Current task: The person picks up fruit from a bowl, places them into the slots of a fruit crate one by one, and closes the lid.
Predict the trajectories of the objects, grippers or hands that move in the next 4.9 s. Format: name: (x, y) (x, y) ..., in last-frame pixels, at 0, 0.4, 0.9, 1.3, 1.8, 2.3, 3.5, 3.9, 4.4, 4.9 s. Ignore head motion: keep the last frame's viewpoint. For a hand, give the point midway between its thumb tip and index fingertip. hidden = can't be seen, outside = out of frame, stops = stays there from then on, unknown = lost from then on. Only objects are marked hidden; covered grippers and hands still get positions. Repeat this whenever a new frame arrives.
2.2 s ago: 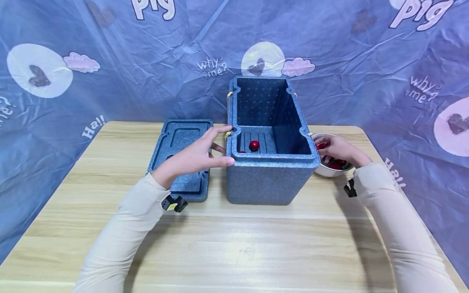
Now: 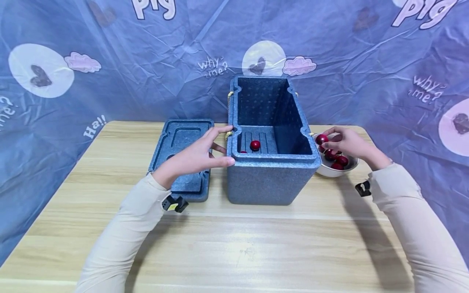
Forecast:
dark red cherry: (322, 140) (328, 133) (335, 123) (337, 117) (320, 106) (300, 104) (263, 121) (259, 129) (258, 138) hidden
right hand: (330, 142) (337, 134) (343, 125) (345, 119) (329, 108) (308, 106) (270, 121) (266, 130) (265, 138) (264, 137)

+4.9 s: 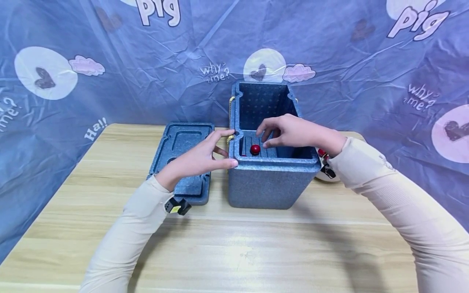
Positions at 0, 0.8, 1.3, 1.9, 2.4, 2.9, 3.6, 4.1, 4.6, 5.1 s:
red cherry with long green stem: (332, 150) (332, 150) (332, 150) (332, 150) (332, 150) (332, 150) (332, 150) (331, 149) (332, 148) (337, 139)
right hand: (265, 141) (304, 106) (336, 106) (344, 126) (341, 142) (339, 148) (337, 149) (337, 150) (338, 150) (343, 139)

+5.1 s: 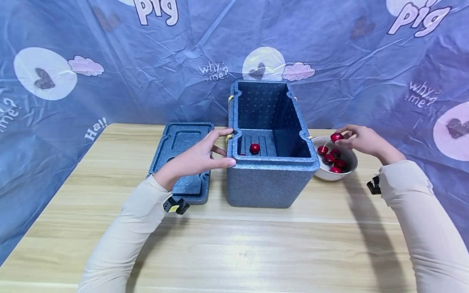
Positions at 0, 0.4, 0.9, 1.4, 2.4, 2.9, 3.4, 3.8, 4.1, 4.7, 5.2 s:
red cherry with long green stem: (336, 138) (343, 122) (345, 106) (324, 99) (278, 109) (268, 118) (265, 128) (265, 133) (264, 136) hidden hidden
right hand: (343, 138) (349, 122) (350, 105) (330, 99) (283, 107) (274, 118) (271, 128) (271, 133) (271, 137) (269, 136) (278, 122)

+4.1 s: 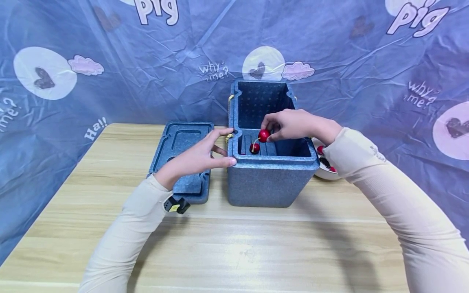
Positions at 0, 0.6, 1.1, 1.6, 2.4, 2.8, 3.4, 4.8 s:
right hand: (271, 136) (269, 136) (278, 121) (306, 101) (340, 125) (340, 140) (336, 154) (334, 160)

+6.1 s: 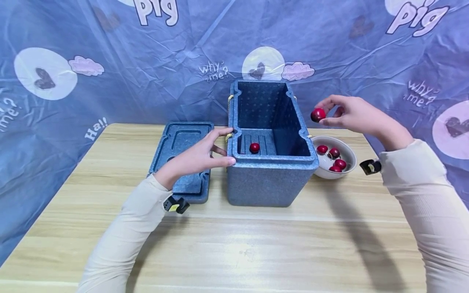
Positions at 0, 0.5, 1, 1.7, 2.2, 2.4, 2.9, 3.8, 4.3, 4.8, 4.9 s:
dark red cherry: (318, 115) (295, 105) (274, 108) (264, 130) (261, 139) (257, 153) hidden hidden hidden hidden hidden
right hand: (326, 115) (300, 105) (280, 108) (269, 130) (268, 139) (267, 140) (269, 135) (327, 104) (335, 123) (333, 139) (333, 142)

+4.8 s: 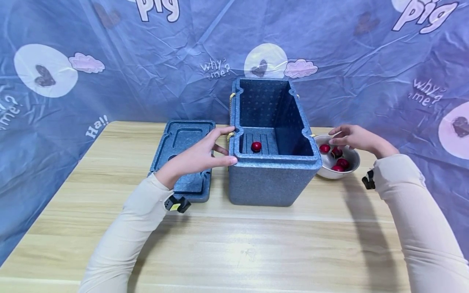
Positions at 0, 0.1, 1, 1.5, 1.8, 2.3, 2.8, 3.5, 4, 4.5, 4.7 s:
bright red cherry: (325, 149) (325, 149) (325, 149) (322, 149) (322, 149) (325, 142) (325, 123) (313, 101) (294, 94) (275, 96) (269, 103)
right hand: (337, 138) (336, 141) (330, 150) (327, 152) (327, 152) (333, 144) (332, 124) (319, 99) (300, 93) (280, 96) (275, 104)

